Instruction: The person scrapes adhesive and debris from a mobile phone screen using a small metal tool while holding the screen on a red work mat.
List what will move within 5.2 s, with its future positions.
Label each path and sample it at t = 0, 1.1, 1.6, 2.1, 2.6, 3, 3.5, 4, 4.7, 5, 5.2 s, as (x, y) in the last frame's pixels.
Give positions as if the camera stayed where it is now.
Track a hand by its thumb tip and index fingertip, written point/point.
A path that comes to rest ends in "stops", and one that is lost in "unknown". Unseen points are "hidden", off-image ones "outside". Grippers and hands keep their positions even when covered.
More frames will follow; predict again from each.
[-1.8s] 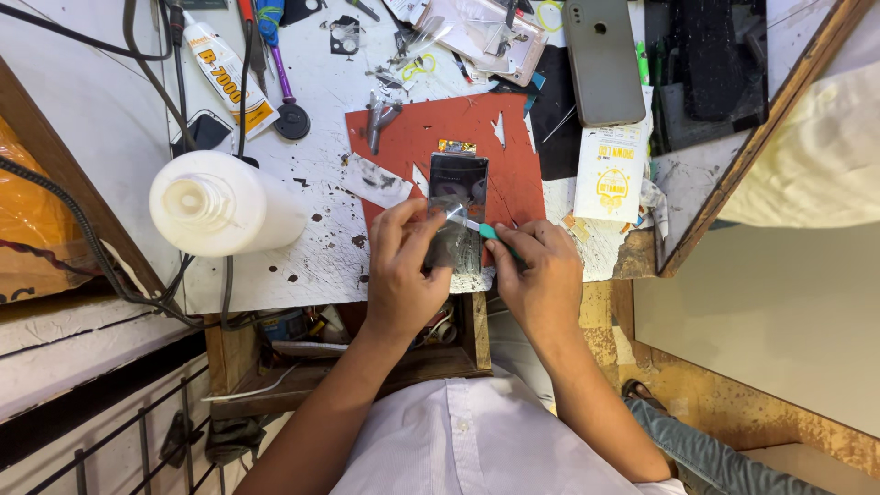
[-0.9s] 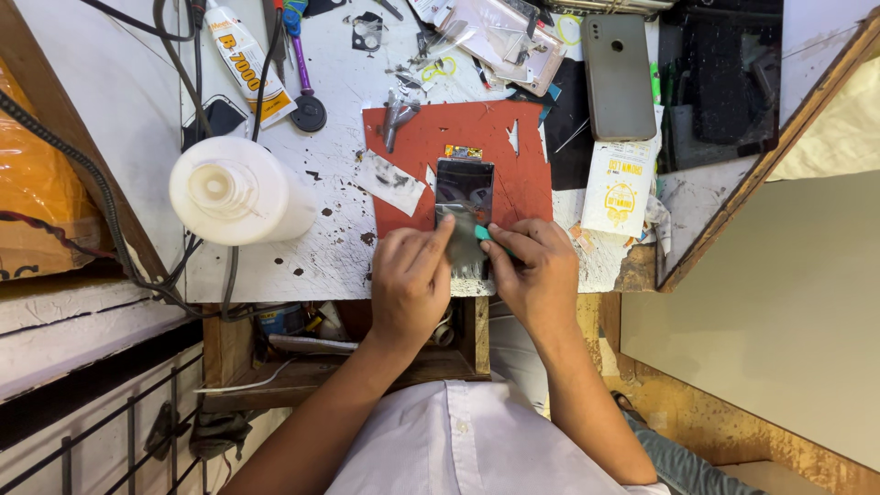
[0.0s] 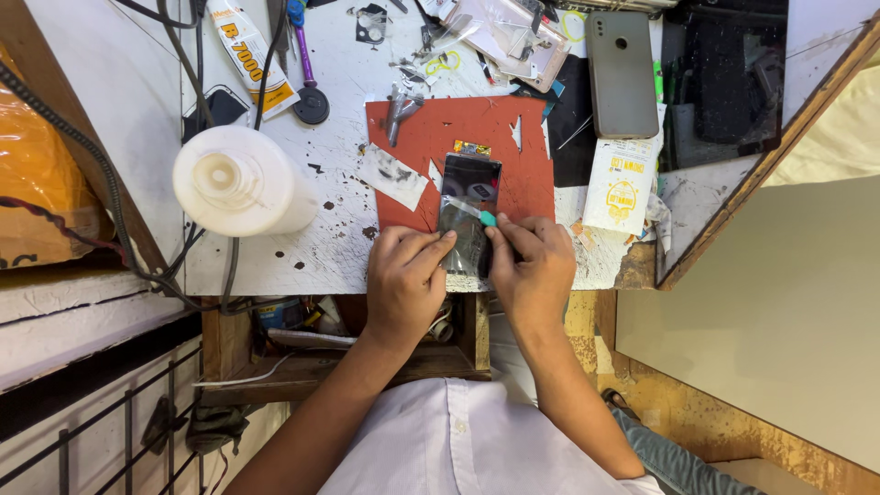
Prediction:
green-handled metal scraper: (488, 219) (487, 235) (519, 249) (491, 243) (490, 218) (490, 214) (488, 220) (487, 217) (555, 204) (527, 237) (510, 229)
left hand: (438, 255)/(452, 234) (437, 254)/(447, 241) (448, 241)/(440, 235) (440, 251)/(442, 236) (447, 252)/(451, 238) (455, 248)/(456, 223) (451, 247)/(463, 222) stops
right hand: (491, 228)/(499, 221) (492, 243)/(501, 231) (523, 259)/(532, 246) (503, 265)/(503, 244) (506, 237)/(502, 220) (504, 235)/(501, 215) (499, 234)/(495, 218) (495, 226)/(493, 211) (563, 217)/(563, 206) (542, 251)/(542, 236) (524, 242)/(524, 227)

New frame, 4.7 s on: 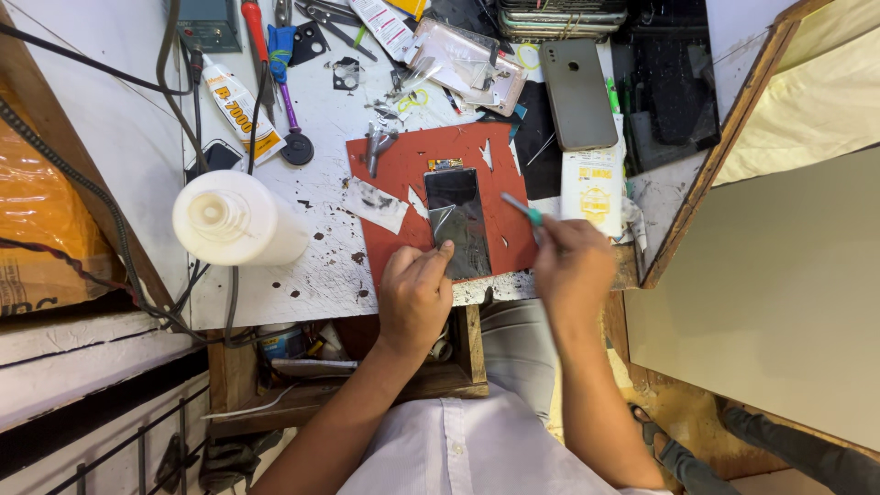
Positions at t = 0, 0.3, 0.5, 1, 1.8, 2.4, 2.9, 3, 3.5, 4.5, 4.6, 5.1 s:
green-handled metal scraper: (533, 217) (510, 249) (492, 244) (476, 223) (495, 242) (473, 218) (532, 237) (514, 248) (510, 250) (513, 249) (513, 249) (526, 241)
left hand: (440, 262)/(450, 244) (439, 267)/(451, 241) (440, 267)/(450, 242) (445, 259)/(448, 250) (437, 267)/(446, 240) (445, 259)/(446, 249) (439, 266)/(449, 243) (437, 267)/(449, 242) (445, 261)/(443, 232) (450, 261)/(447, 233) (451, 262)/(446, 234) (451, 248)/(437, 198)
right hand: (543, 229)/(541, 218) (526, 262)/(524, 247) (507, 254)/(505, 240) (487, 235)/(487, 224) (509, 253)/(507, 239) (486, 227)/(484, 216) (544, 250)/(544, 235) (526, 260)/(526, 246) (520, 262)/(520, 249) (523, 261)/(525, 250) (525, 261)/(527, 250) (536, 255)/(537, 244)

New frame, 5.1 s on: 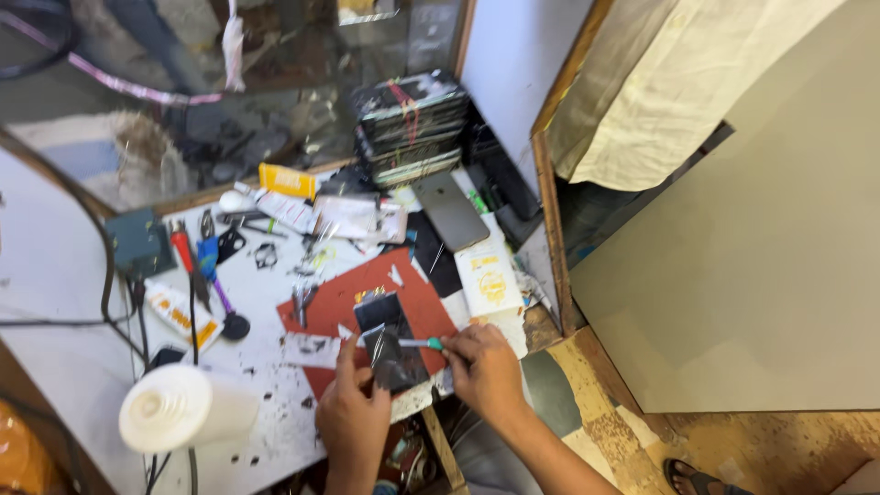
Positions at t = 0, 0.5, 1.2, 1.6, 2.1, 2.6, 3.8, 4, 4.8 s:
green-handled metal scraper: (435, 344) (445, 338) (454, 336) (450, 337) (450, 338) (582, 317) (412, 341) (401, 336) (397, 333)
left hand: (380, 374)/(353, 338) (383, 361)/(363, 325) (375, 361)/(368, 337) (379, 361)/(371, 343) (376, 360)/(368, 340) (373, 357)/(364, 338) (380, 360)/(357, 337) (386, 363)/(376, 356) (388, 362)/(376, 349)
right hand: (447, 352)/(444, 342) (457, 347)/(455, 338) (464, 346)/(462, 337) (462, 347)/(459, 337) (461, 349)/(459, 340) (573, 325)/(574, 310) (430, 349)/(417, 337) (420, 345)/(408, 331) (412, 338)/(404, 327)

